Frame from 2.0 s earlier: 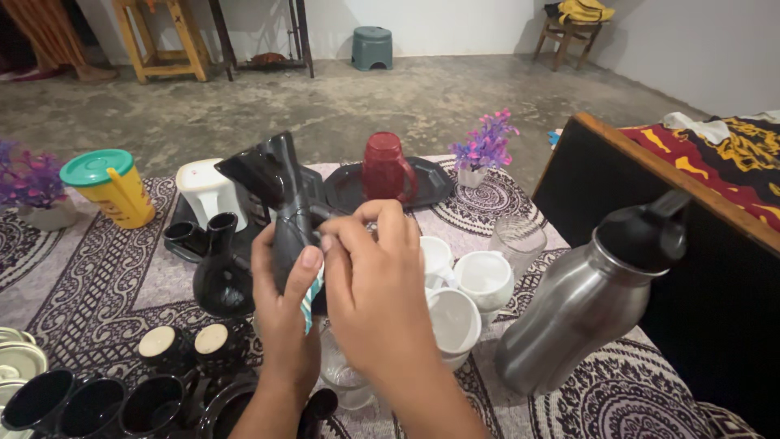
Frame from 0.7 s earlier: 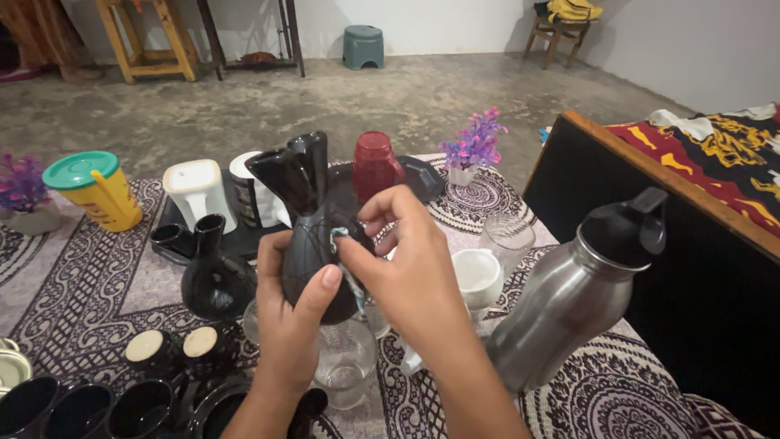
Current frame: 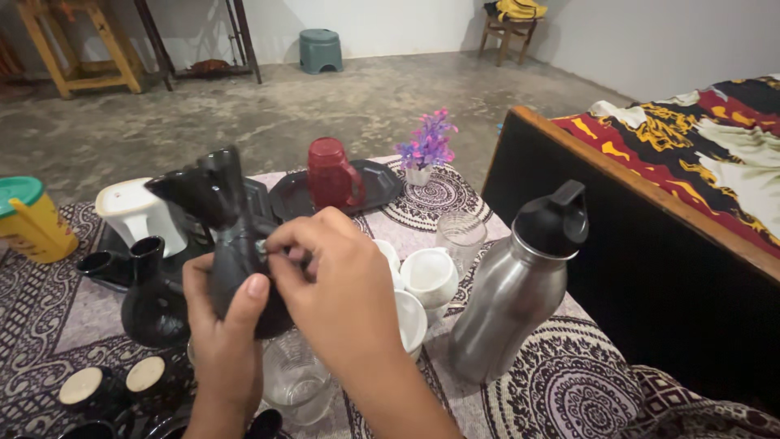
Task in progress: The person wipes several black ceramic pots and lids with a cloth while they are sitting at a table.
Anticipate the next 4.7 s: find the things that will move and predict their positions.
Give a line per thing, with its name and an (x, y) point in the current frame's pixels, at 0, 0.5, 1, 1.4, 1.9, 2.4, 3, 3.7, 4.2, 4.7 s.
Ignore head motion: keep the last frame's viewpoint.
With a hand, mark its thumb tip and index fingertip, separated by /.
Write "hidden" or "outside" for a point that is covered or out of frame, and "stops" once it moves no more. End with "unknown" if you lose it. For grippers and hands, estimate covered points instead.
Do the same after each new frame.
black double-necked ceramic vase: (240, 250) (212, 255) (228, 264) (216, 241) (239, 269) (234, 265) (218, 255) (162, 240) (178, 257) (218, 237)
blue and white striped cloth: (263, 249) (261, 247) (267, 230) (250, 241) (293, 291) (277, 265) (241, 251) (182, 228) (218, 264) (242, 226)
left hand: (254, 281)/(234, 260) (200, 283)/(213, 250) (202, 288)/(240, 249) (213, 278)/(195, 245) (223, 283)/(202, 255) (226, 283)/(202, 248) (223, 282)/(227, 254) (165, 270)/(192, 254) (148, 276)/(169, 254) (215, 265)/(214, 246)
right hand: (271, 262)/(273, 245) (293, 246)/(291, 236) (261, 229)/(263, 225) (250, 252)/(267, 227) (291, 277)/(268, 260) (285, 270)/(281, 260) (253, 290)/(260, 277) (207, 297)/(177, 244) (249, 330)/(218, 288) (231, 307)/(239, 246)

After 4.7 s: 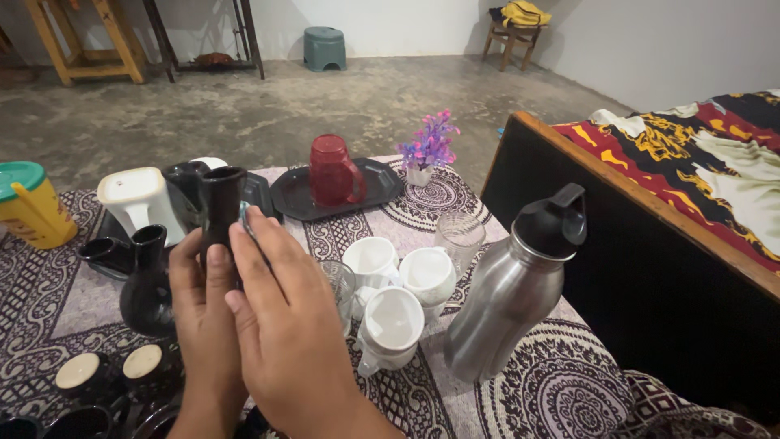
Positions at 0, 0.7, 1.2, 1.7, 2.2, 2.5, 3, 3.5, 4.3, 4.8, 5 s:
black double-necked ceramic vase: (219, 229) (193, 252) (196, 226) (145, 263) (163, 273) (189, 275) (184, 257) (236, 250) (257, 203) (274, 200) (272, 211)
blue and white striped cloth: (245, 217) (247, 257) (229, 232) (216, 264) (257, 251) (240, 244) hidden hidden (320, 211) (309, 206) (303, 216)
left hand: (215, 256)/(215, 237) (166, 262)/(161, 245) (201, 260)/(195, 238) (123, 285)/(139, 272) (193, 282)/(141, 256) (179, 288)/(152, 256) (223, 254)/(191, 234) (287, 246)/(242, 227) (295, 198)/(257, 201) (302, 202)/(266, 206) (294, 211)/(263, 211)
right hand: (232, 296)/(242, 237) (246, 334)/(250, 270) (192, 351)/(222, 254) (192, 369)/(218, 286) (238, 306)/(260, 242) (255, 276)/(244, 253) (281, 268)/(268, 281) (349, 248)/(313, 253) (321, 237)/(323, 206) (307, 253)/(310, 208) (299, 266)/(305, 217)

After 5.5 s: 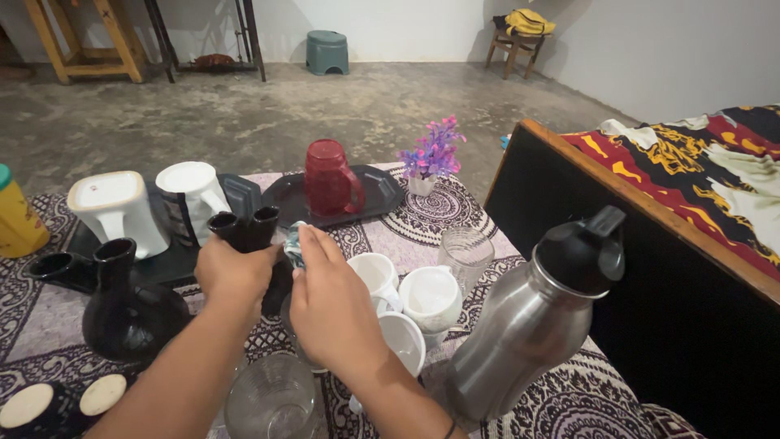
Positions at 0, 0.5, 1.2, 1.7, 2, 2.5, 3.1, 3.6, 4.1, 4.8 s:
black double-necked ceramic vase: (258, 246) (228, 248) stops
black double-necked ceramic vase: (124, 305) (124, 305) (124, 305) (111, 307) (113, 285) (108, 231) (206, 264) (198, 262) (203, 271) (200, 264)
blue and white striped cloth: (294, 244) (286, 233) (237, 227) (232, 243) (235, 238) (212, 190) (260, 229) (218, 230) (229, 247) (239, 245)
left hand: (279, 248)/(245, 238) (280, 222)/(220, 187) (190, 225)/(100, 178) (146, 268)/(50, 245) (147, 239)/(54, 235) (155, 135)/(39, 114) (185, 245)/(215, 237) (188, 254)/(222, 242) (184, 255)/(219, 241) (173, 254)/(217, 251)
right hand: (298, 272)/(306, 226) (296, 269)/(299, 211) (228, 300)/(254, 205) (217, 305)/(248, 211) (217, 294)/(253, 206) (169, 264)/(233, 176) (240, 246)/(245, 226) (223, 262)/(226, 210) (236, 291)/(234, 246) (197, 308)/(254, 236)

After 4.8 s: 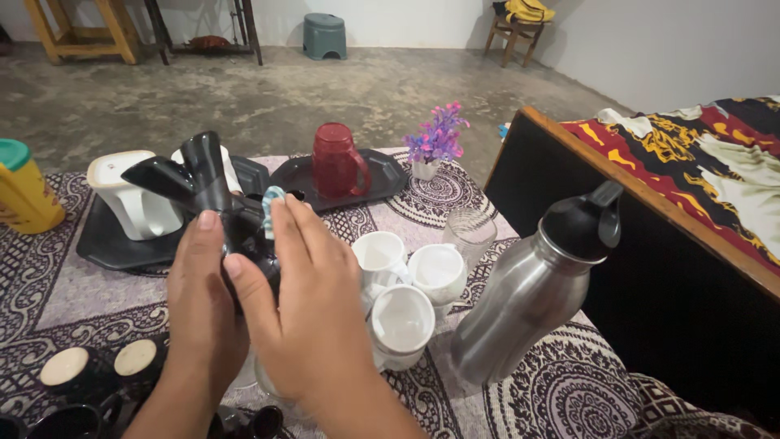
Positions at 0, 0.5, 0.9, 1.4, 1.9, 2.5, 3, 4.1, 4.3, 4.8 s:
black double-necked ceramic vase: (238, 226) (228, 217) (234, 229) (230, 229) (252, 234) (232, 239) (204, 254) (183, 270) (179, 275) (135, 232)
blue and white striped cloth: (271, 210) (260, 196) (268, 221) (277, 226) (292, 221) (315, 251) (273, 246) (231, 269) (256, 257) (204, 241)
left hand: (203, 221)/(241, 221) (218, 218)/(247, 215) (206, 220)/(234, 216) (201, 219)/(219, 204) (235, 229)/(245, 209) (181, 225)/(218, 210) (148, 230)/(209, 225) (114, 235)/(192, 222) (87, 243)/(175, 224) (138, 231)/(206, 218)
right hand: (236, 265)/(282, 203) (212, 288)/(254, 217) (244, 291)/(280, 221) (259, 290)/(291, 222) (282, 273)/(303, 216) (271, 269)/(280, 233) (241, 305)/(272, 225) (227, 328)/(232, 254) (245, 311)/(257, 241) (109, 413)/(175, 258)

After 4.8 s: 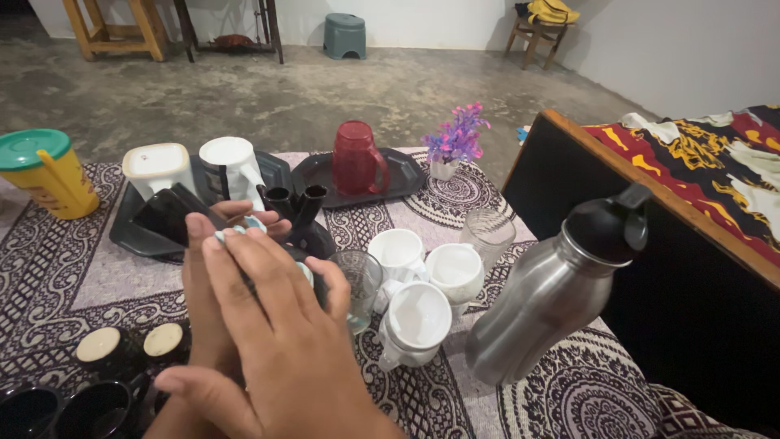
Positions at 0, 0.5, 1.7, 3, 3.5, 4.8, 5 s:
black double-necked ceramic vase: (183, 219) (191, 252) (241, 254) (241, 251) (245, 257) (213, 207) (245, 241)
blue and white striped cloth: (247, 229) (243, 227) (299, 231) (297, 244) (287, 238) (255, 213) hidden
left hand: (181, 219)/(241, 209) (123, 232)/(201, 217) (200, 219)/(241, 212) (189, 216)/(258, 208) (183, 218)/(254, 208) (201, 219)/(267, 210) (205, 219)/(268, 211)
right hand: (161, 385)/(221, 245) (190, 360)/(226, 250) (261, 312)/(299, 221) (257, 300)/(263, 246) (280, 289)/(267, 257) (172, 358)/(225, 227) (250, 291)/(273, 213)

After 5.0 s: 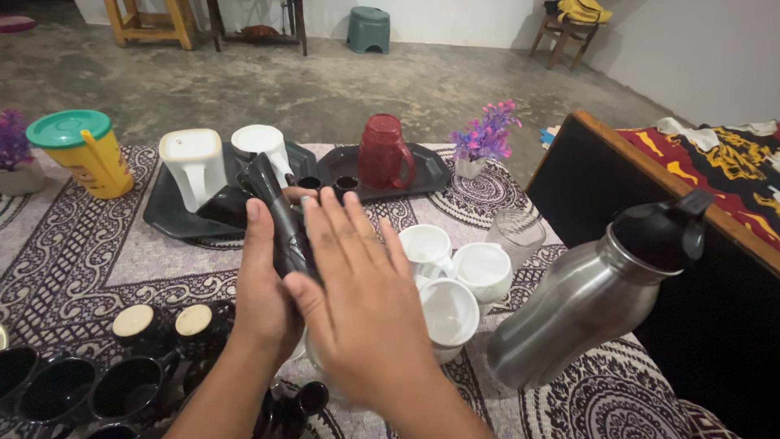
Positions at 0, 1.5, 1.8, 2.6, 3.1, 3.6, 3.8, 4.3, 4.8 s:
black double-necked ceramic vase: (283, 229) (288, 250) (310, 244) (270, 209) (298, 247) (288, 237) (285, 237) (258, 223) (309, 249)
blue and white striped cloth: hidden (339, 217) (360, 214) (311, 233) (351, 214) (368, 231) (376, 239) (398, 260) (350, 229)
left hand: (247, 206)/(306, 201) (251, 213)/(292, 207) (289, 209)/(315, 210) (283, 208)/(323, 213) (243, 205)/(280, 196) (238, 204)/(277, 202) (234, 203)/(276, 201) (269, 207)/(303, 216) (282, 210)/(315, 219)
right hand: (293, 280)/(316, 203) (317, 258)/(341, 211) (332, 256)/(366, 205) (302, 262)/(307, 208) (353, 237)/(345, 218) (352, 238)/(336, 218) (346, 239)/(349, 201) (309, 275)/(294, 218) (371, 233)/(340, 212)

